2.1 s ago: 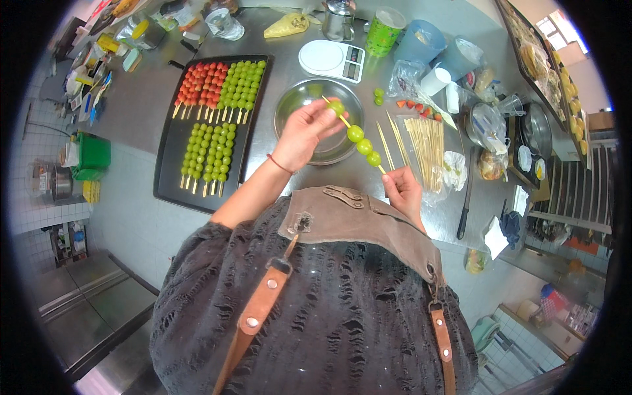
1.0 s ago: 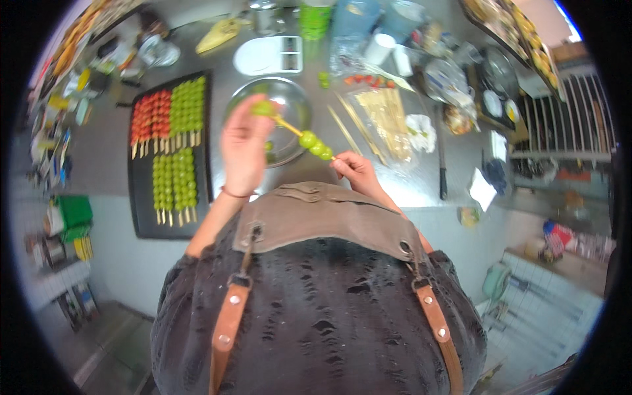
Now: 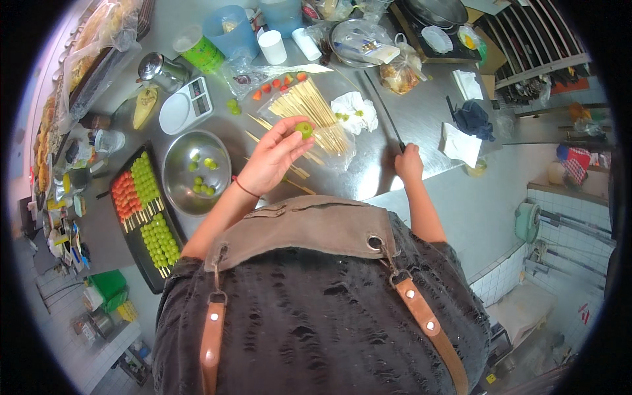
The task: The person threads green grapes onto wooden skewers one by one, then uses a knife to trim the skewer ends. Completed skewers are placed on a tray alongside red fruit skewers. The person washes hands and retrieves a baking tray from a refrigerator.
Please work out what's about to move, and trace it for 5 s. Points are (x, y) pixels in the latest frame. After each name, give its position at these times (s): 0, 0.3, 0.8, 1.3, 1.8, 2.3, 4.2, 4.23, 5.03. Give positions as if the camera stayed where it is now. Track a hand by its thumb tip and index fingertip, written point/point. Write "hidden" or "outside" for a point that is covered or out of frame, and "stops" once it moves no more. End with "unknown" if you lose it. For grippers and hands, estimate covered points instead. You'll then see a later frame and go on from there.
wooden skewer with green grapes: (291, 183) (291, 183) (291, 183) (291, 183) (291, 183) (291, 183) (275, 170) (275, 169) (165, 228)
long knife with black handle: (388, 118) (373, 134) (294, 117) (287, 112) (285, 105) (307, 114) (360, 127) stops
green grape: (304, 129) (323, 122) (327, 120) (328, 123) (326, 120) (330, 124) (206, 196) (203, 198) (142, 208)
left hand: (296, 135)/(305, 120) (317, 124)/(323, 114) (323, 123)/(330, 113) (325, 126)/(331, 116) (320, 123)/(327, 116) (322, 122)/(331, 116) (201, 204)/(207, 192) (197, 205)/(204, 193) (138, 214)/(141, 209)
right hand: (401, 155)/(407, 151) (379, 153)/(390, 152) (356, 149)/(363, 140) (349, 147)/(357, 138) (347, 146)/(355, 137) (364, 152)/(371, 145) (305, 184)/(309, 180) (304, 183)/(308, 178) (223, 227)/(224, 222)

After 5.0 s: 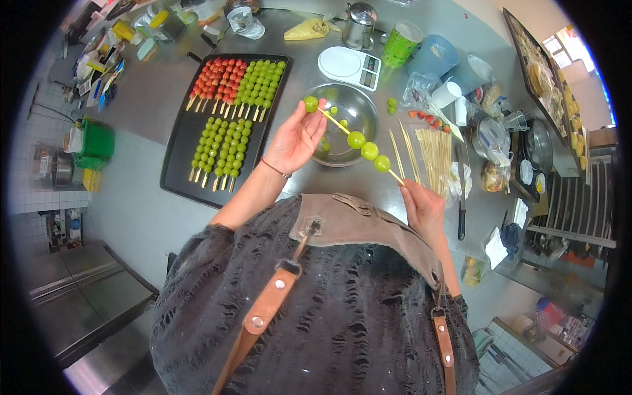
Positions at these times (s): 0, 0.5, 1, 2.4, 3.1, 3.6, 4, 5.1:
wooden skewer with green grapes: (361, 145) (350, 142) (360, 136) (369, 115) (365, 117) (356, 121) (360, 120) (395, 122)
green grape: (311, 104) (307, 107) (343, 118) (382, 89) (374, 90) (360, 95) (363, 92) (409, 105)
left hand: (299, 104)/(310, 104) (301, 109)/(310, 107) (334, 119)/(340, 114) (370, 140)/(379, 137) (355, 117)/(368, 123) (324, 90)/(345, 97) (343, 107)/(359, 114) (318, 129)/(320, 121)
right hand: (403, 189)/(404, 186) (398, 185)/(400, 183) (393, 179)/(386, 179) (379, 164)/(370, 170) (379, 166)/(370, 172) (377, 168)/(368, 173) (377, 169)/(369, 173) (397, 172)/(387, 174)

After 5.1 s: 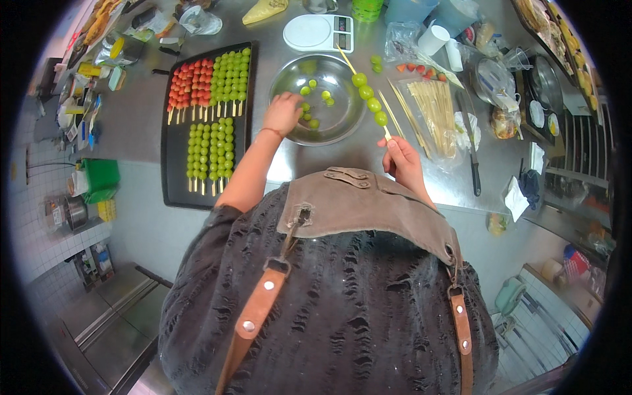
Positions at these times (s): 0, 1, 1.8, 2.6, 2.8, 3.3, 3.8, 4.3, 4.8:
wooden skewer with green grapes: (365, 93) (344, 79) (331, 128) (388, 140) (412, 141) stops
long knife with black handle: (471, 146) (471, 146) (471, 146) (471, 146) (472, 141) (473, 141) (460, 105) (451, 100) (461, 100)
green grape: (359, 80) (320, 54) (297, 144) (391, 133) (411, 133) hidden hidden hidden hidden
green grape: hidden (280, 65) (274, 76) (337, 86) (383, 93) (431, 126) (468, 121) (476, 133) (479, 136)
left hand: (299, 108)/(299, 100) (271, 67)/(282, 54) (268, 80)/(273, 60) (322, 88)/(337, 76) (370, 90)/(388, 91) (429, 123)/(430, 119) (478, 134)/(478, 125) (480, 139)/(481, 132) (480, 135)/(481, 130)
right hand: (390, 141)/(380, 145) (409, 141)/(404, 135) (413, 160)/(407, 157) (409, 170)/(415, 167) (474, 184)/(479, 179) (474, 178)/(479, 177) (481, 162)/(488, 160) (477, 156)/(482, 154) (479, 155)/(485, 155)

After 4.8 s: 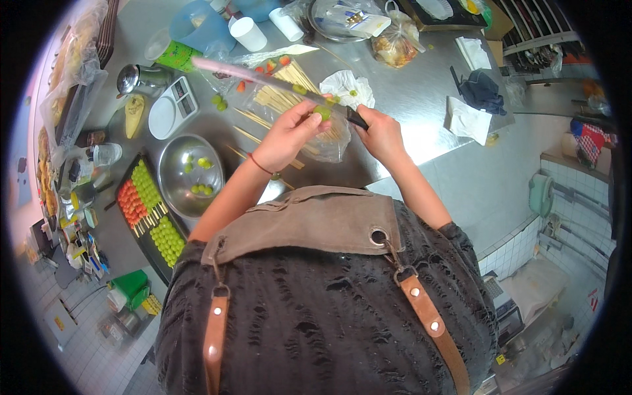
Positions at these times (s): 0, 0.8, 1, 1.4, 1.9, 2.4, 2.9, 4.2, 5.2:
wooden skewer with green grapes: (271, 174) (271, 174) (271, 174) (255, 170) (245, 172) (159, 260) (160, 255) (190, 199) (182, 173)
long knife with black handle: (286, 86) (351, 90) (356, 98) stops
green grape: hidden hidden hidden (235, 175) (210, 201) (129, 303) (131, 298) (146, 240) (135, 200)
green grape: (322, 114) (260, 120) (231, 146) (183, 216) (166, 222) (142, 217) (145, 219) (205, 154) (204, 144)
left hand: (317, 116)/(325, 101) (245, 124)/(265, 115) (217, 154)/(230, 143) (180, 222)/(180, 209) (167, 228)/(161, 213) (144, 225)/(139, 211) (147, 225)/(141, 213) (185, 185)/(180, 176) (184, 161)/(186, 151)
right hand: (354, 123)/(362, 118) (375, 123)/(380, 116) (329, 153)/(331, 149) (292, 181)/(297, 174) (293, 176)/(296, 181) (225, 238)/(232, 236) (225, 234)/(232, 231) (255, 189)/(255, 198) (248, 176)/(251, 184)

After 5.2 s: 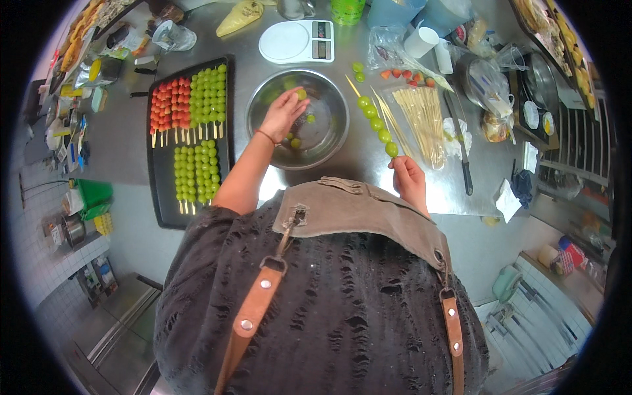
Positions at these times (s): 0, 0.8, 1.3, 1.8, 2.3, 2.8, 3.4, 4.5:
wooden skewer with green grapes: (374, 119) (339, 152) (338, 156) (338, 155) (337, 153) (338, 152) (354, 138) (340, 142)
green grape: (370, 112) (334, 148) (333, 151) (333, 150) (331, 147) (332, 147) (350, 132) (336, 140)
green grape: (363, 103) (322, 141) (322, 144) (322, 142) (319, 140) (320, 139) (340, 123) (322, 132)
yellowish green grape: (300, 95) (283, 109) (279, 112) (279, 112) (284, 116) (292, 122) (331, 112) (306, 122)
left hand: (297, 97)/(300, 90) (279, 117)/(277, 103) (277, 122)/(272, 107) (278, 122)/(272, 108) (277, 123)/(274, 111) (282, 123)/(290, 117) (265, 116)/(262, 106) (258, 108)/(267, 91)
right hand: (396, 160)/(390, 167) (381, 193)/(377, 197) (381, 196)/(376, 200) (380, 196)/(375, 199) (378, 194)/(373, 197) (378, 192)/(373, 196) (386, 184)/(380, 190) (391, 189)/(392, 187)

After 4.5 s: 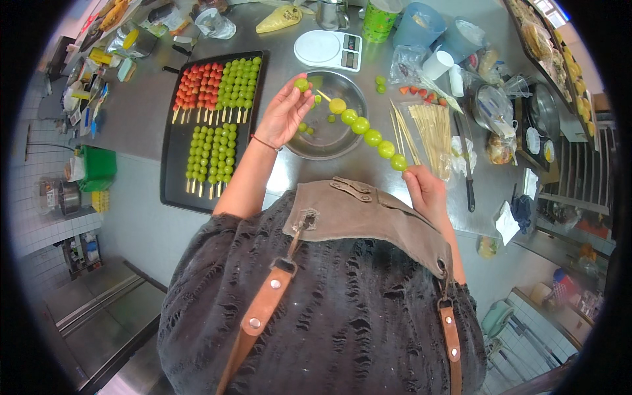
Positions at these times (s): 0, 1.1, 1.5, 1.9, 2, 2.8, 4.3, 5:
wooden skewer with green grapes: (363, 128) (352, 128) (347, 129) (345, 132) (345, 133) (349, 103) (188, 156) (188, 157)
green grape: (360, 125) (349, 126) (341, 122) (341, 127) (340, 127) (347, 96) (191, 150) (191, 151)
green grape: (349, 117) (339, 117) (332, 113) (333, 116) (334, 117) (343, 86) (192, 144) (193, 144)
yellowish green grape: (337, 106) (330, 106) (323, 103) (324, 106) (324, 107) (338, 74) (192, 138) (194, 137)
green grape: (302, 85) (318, 96) (312, 90) (315, 95) (315, 94) (333, 62) (195, 131) (195, 131)
left hand: (295, 89)/(304, 77) (310, 96)/(318, 92) (299, 85)/(317, 85) (290, 86)/(328, 84) (287, 85)/(329, 82) (319, 111)/(350, 119) (188, 178)/(189, 166) (169, 192)/(168, 186)
right hand: (405, 175)/(406, 175) (389, 175)/(383, 173) (387, 175)/(378, 169) (378, 176)/(373, 174) (378, 177)/(372, 175) (367, 158)/(360, 155) (303, 179)/(303, 177) (368, 202)/(371, 194)

